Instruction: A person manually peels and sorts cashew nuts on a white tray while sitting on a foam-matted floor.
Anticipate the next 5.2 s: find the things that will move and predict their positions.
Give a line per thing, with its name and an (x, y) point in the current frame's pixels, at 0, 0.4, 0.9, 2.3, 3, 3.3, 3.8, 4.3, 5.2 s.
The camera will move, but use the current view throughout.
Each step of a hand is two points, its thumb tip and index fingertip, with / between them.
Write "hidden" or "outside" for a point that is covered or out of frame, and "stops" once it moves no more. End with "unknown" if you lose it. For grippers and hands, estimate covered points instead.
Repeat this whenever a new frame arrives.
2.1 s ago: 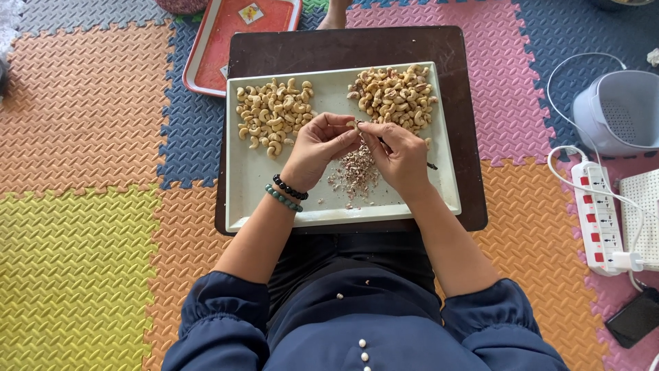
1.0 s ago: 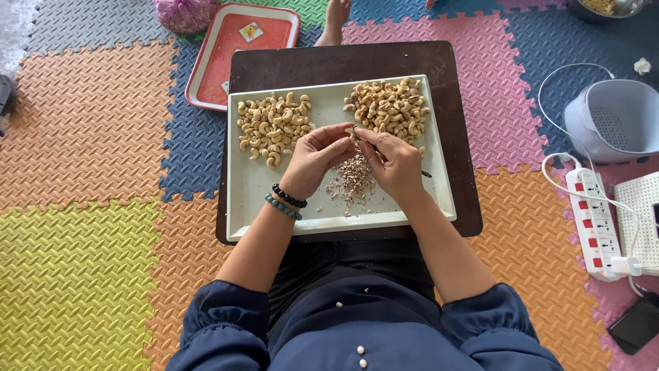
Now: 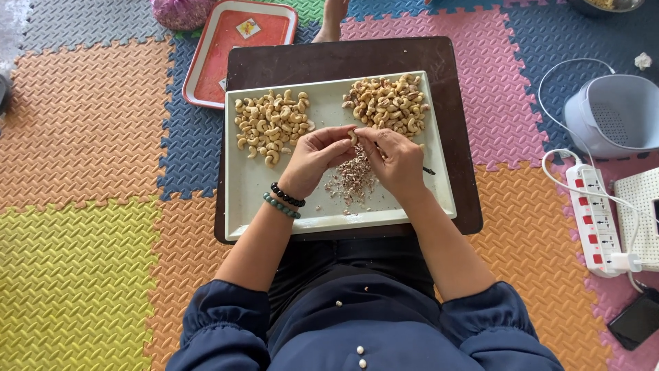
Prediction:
cashew nut: (353, 136) (352, 136) (352, 135) (353, 134) (333, 192) (341, 166) (355, 120) (356, 128) (350, 131)
left hand: (346, 142)/(349, 128) (346, 143)/(347, 129) (350, 143)/(349, 129) (353, 142)/(351, 122) (342, 132)/(346, 123) (345, 198)/(345, 185) (351, 123)/(352, 113) (353, 139)/(352, 118) (349, 140)/(349, 122)
right hand: (360, 138)/(357, 133) (360, 140)/(356, 135) (365, 138)/(359, 131) (358, 141)/(355, 130) (366, 134)/(363, 125) (370, 132)/(366, 123) (379, 128)/(374, 115) (364, 134)/(362, 122) (360, 140)/(355, 133)

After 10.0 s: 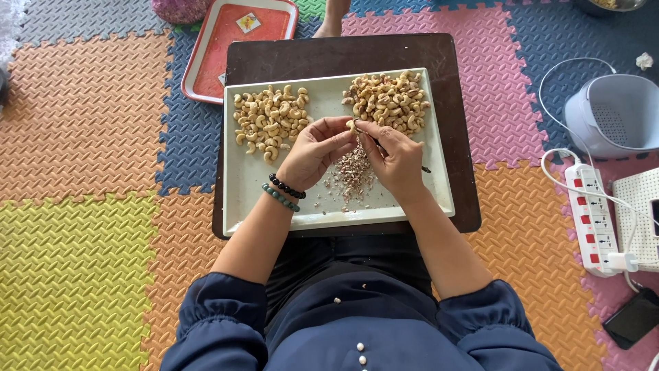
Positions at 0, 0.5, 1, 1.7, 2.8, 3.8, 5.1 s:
small dark peeling knife: (387, 148) (386, 148) (405, 138) (416, 134) (389, 142) stops
left hand: (347, 133)/(349, 119) (347, 131)/(350, 115) (311, 108)/(301, 93) (339, 104)/(341, 104) (350, 127)/(349, 110) (359, 137)/(352, 113) (352, 125)/(354, 116)
right hand: (359, 134)/(356, 125) (362, 132)/(357, 125) (385, 119)/(380, 109) (396, 114)/(403, 103) (364, 130)/(359, 118) (360, 135)/(358, 126) (371, 126)/(365, 114)

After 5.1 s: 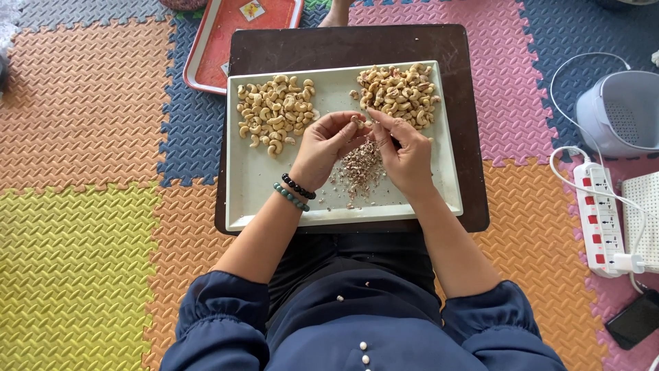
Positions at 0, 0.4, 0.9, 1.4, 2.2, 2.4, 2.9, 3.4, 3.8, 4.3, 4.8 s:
right hand: (375, 124)/(368, 112) (365, 129)/(363, 112) (364, 130)/(361, 119) (368, 133)/(364, 118) (365, 129)/(361, 124) (367, 130)/(363, 116) (363, 132)/(362, 118) (364, 130)/(362, 125) (373, 126)/(370, 113) (372, 127)/(366, 120) (366, 130)/(362, 122)

